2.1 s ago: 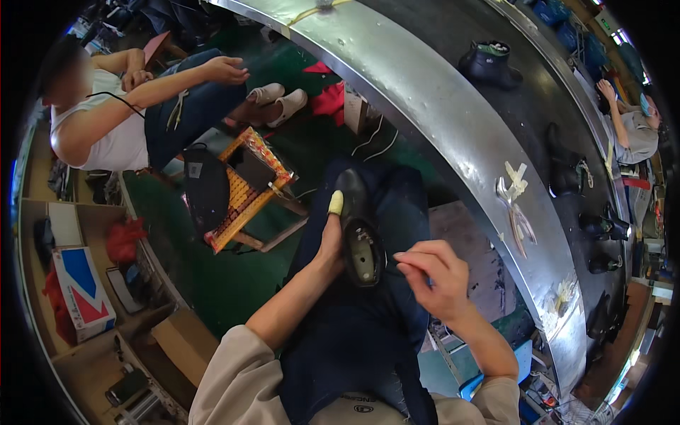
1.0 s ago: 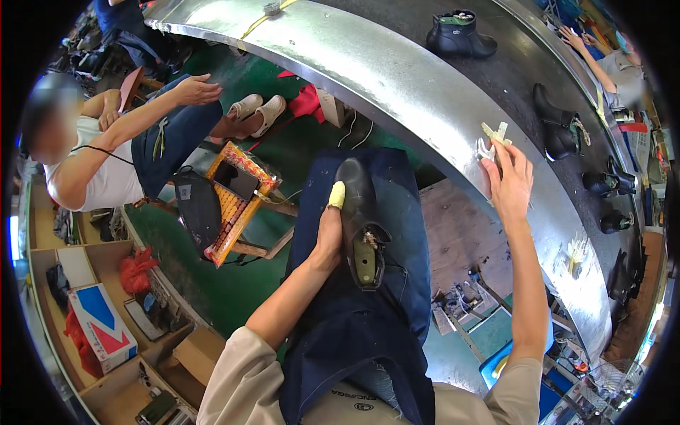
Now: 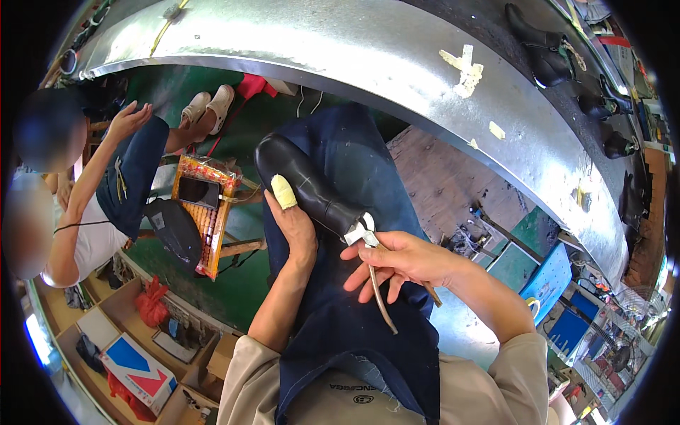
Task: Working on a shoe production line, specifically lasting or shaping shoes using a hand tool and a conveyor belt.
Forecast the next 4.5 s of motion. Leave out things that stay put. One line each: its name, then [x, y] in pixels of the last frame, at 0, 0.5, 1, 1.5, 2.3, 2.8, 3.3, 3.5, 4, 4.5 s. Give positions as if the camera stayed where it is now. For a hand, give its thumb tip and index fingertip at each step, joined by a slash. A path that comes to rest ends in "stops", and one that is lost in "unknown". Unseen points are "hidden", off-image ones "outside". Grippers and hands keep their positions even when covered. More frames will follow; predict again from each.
black ankle boot on a last: [310, 189] [329, 199] [326, 194] [325, 200] [337, 201] [314, 203] [333, 196] [340, 195] stops
metal lasting pliers: [376, 253] [382, 259] [382, 251] [375, 250] [407, 248] [391, 221] [417, 215] [406, 223] [372, 237] [348, 208]
left hand: [276, 187]/[274, 176] [319, 151]/[299, 143] [310, 141]/[305, 143] [308, 154]/[295, 149] [310, 154]/[303, 148] [300, 158]/[303, 148] [314, 150]/[311, 145] [321, 151]/[319, 145] [321, 154]/[314, 142] [320, 154]/[309, 142]
right hand: [361, 248]/[347, 257] [365, 254]/[360, 264] [367, 245]/[356, 256] [353, 232]/[347, 250] [403, 250]/[398, 251] [361, 230]/[372, 220] [386, 213]/[389, 199] [377, 218]/[382, 198] [369, 226]/[384, 221] [356, 209]/[372, 201]

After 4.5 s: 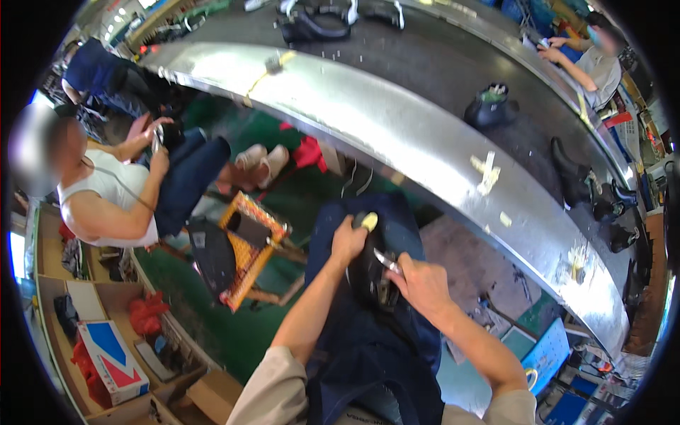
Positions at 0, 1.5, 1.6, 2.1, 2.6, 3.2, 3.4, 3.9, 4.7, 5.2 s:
black ankle boot on a last: [371, 268] [370, 250] [369, 252] [372, 255] [371, 258] [367, 262] [367, 260] [365, 250] [386, 252] [381, 263]
metal lasting pliers: [391, 266] [387, 220] [393, 217] [396, 261] [392, 261] [393, 265] [384, 234] [411, 283] [427, 253] [410, 280]
left hand: [363, 227]/[354, 216] [358, 238]/[359, 218] [358, 237]/[357, 219] [372, 240]/[371, 220] [371, 241]/[375, 222] [370, 238]/[369, 220] [368, 240]/[370, 220] [358, 248]/[361, 222] [369, 257]/[366, 234] [358, 247]/[362, 236]
right hand: [390, 274]/[404, 270] [382, 228]/[387, 214] [384, 229]/[389, 217] [386, 265]/[384, 269] [381, 266]/[383, 271] [387, 277]/[389, 273] [387, 252]/[391, 245] [410, 270]/[399, 288] [410, 263]/[414, 252] [414, 278]/[401, 283]

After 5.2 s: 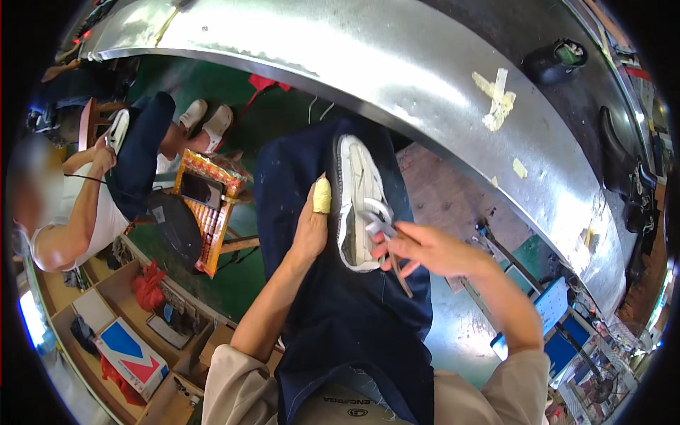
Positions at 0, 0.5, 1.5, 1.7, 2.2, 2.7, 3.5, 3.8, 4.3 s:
black ankle boot on a last: [357, 204] [363, 200] [340, 190] [355, 189] [346, 194] [346, 196] [346, 197] [356, 197] [355, 199]
metal lasting pliers: [389, 236] [393, 214] [364, 202] [384, 179] [367, 184] [381, 233] [389, 230] [363, 224] [390, 212]
left hand: [326, 189]/[332, 172] [334, 195]/[334, 167] [345, 202]/[316, 168] [361, 197]/[320, 164] [345, 203]/[313, 172] [345, 203]/[316, 168] [343, 230]/[314, 191] [360, 240]/[323, 190] [344, 208]/[313, 169]
right hand: [392, 237]/[379, 237] [389, 224]/[393, 225] [361, 218]/[373, 223] [377, 198]/[394, 191] [370, 197]/[386, 201] [380, 251]/[403, 242] [390, 252]/[404, 257] [375, 233]/[383, 221] [383, 224]/[393, 228]

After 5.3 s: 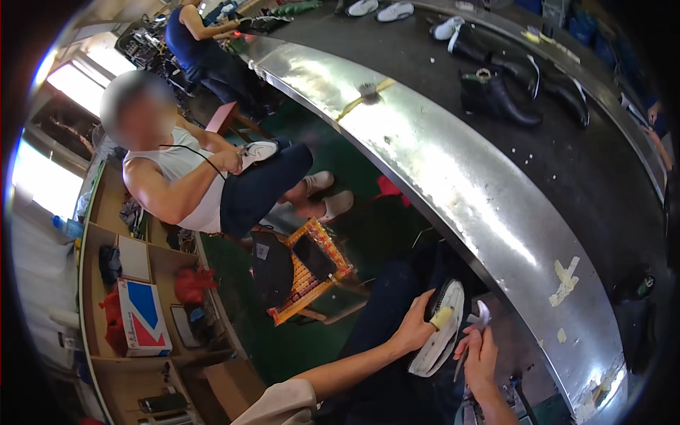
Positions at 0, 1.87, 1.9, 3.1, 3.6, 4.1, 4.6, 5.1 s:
black ankle boot on a last: [438, 327] [443, 322] [443, 323] [426, 336] [430, 336] [425, 347] [420, 347] [417, 343]
metal lasting pliers: [475, 331] [445, 344] [443, 344] [419, 369] [424, 377] [449, 355] [428, 342] [441, 337]
left hand: [442, 316]/[432, 288] [431, 363]/[420, 316] [432, 365]/[422, 318] [417, 339]/[422, 344] [413, 354]/[412, 339] [398, 367]/[405, 331] [411, 335]/[414, 306] [417, 335]/[415, 299]
right hand: [470, 331]/[464, 334] [447, 365]/[451, 356] [451, 364]/[456, 355] [420, 384]/[437, 377] [419, 386]/[434, 390] [441, 373]/[452, 365] [425, 354]/[439, 354] [433, 351]/[444, 350]

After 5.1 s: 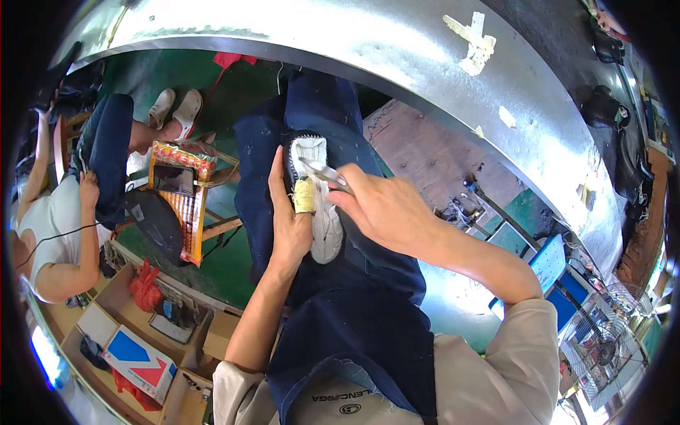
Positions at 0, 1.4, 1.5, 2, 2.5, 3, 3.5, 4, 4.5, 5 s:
black ankle boot on a last: [314, 197] [283, 184] [296, 178] [311, 215] [312, 192] [313, 206] [316, 202] [494, 108] [579, 69] [579, 60]
metal lasting pliers: [331, 177] [414, 42] [432, 26] [431, 33] stops
left hand: [309, 187]/[279, 149] [312, 198]/[264, 144] [325, 225]/[280, 183] [354, 254]/[267, 204] [294, 175]/[298, 155] [325, 193]/[303, 163] [277, 167]/[288, 150] [265, 169]/[271, 160] [269, 176]/[266, 162] [270, 162]/[265, 145]
right hand: [331, 200]/[347, 191] [418, 58]/[425, 36] [403, 67]/[405, 40] [328, 147]/[281, 173] [308, 283]/[302, 268] [314, 307]/[334, 299] [320, 274]/[330, 215] [532, 145]/[523, 116] [577, 78]/[599, 87] [579, 65]/[611, 63]

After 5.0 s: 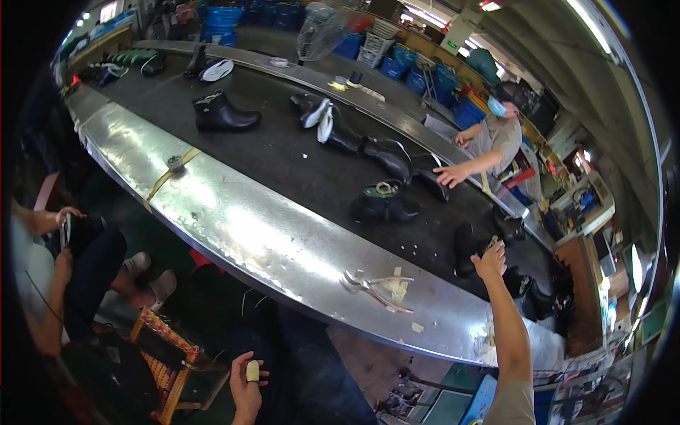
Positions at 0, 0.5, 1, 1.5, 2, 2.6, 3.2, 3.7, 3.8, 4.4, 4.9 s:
metal lasting pliers: [374, 289] [374, 289] [374, 289] [374, 289] [374, 289] [374, 289] [374, 289] [375, 275] [373, 276] [336, 421] outside
black ankle boot on a last: [309, 109] [309, 109] [317, 112] [229, 198] [231, 195] [221, 248] [221, 248] [221, 248] [221, 248] [221, 248] hidden
black ankle boot on a last: [338, 129] [338, 129] [338, 129] [341, 129] [355, 139] [246, 284] [299, 385] [284, 386] [278, 385] [269, 382] [284, 387]
left hand: [253, 366]/[249, 353] [228, 225]/[230, 204] [232, 233]/[233, 213] [240, 232]/[209, 203] [245, 222]/[213, 195] [198, 295]/[201, 261] [261, 368]/[277, 364] [248, 367]/[275, 359] [246, 366]/[270, 358] [234, 374]/[247, 360] [269, 354]/[252, 343]
right hand: [473, 254]/[497, 235] [323, 161]/[327, 158] [325, 118]/[338, 124] [321, 141]/[337, 136] [371, 142]/[374, 144] [334, 279]/[328, 268] [313, 422]/[323, 382] [378, 282]/[383, 262] [377, 285]/[383, 270] [335, 422]/outside outside

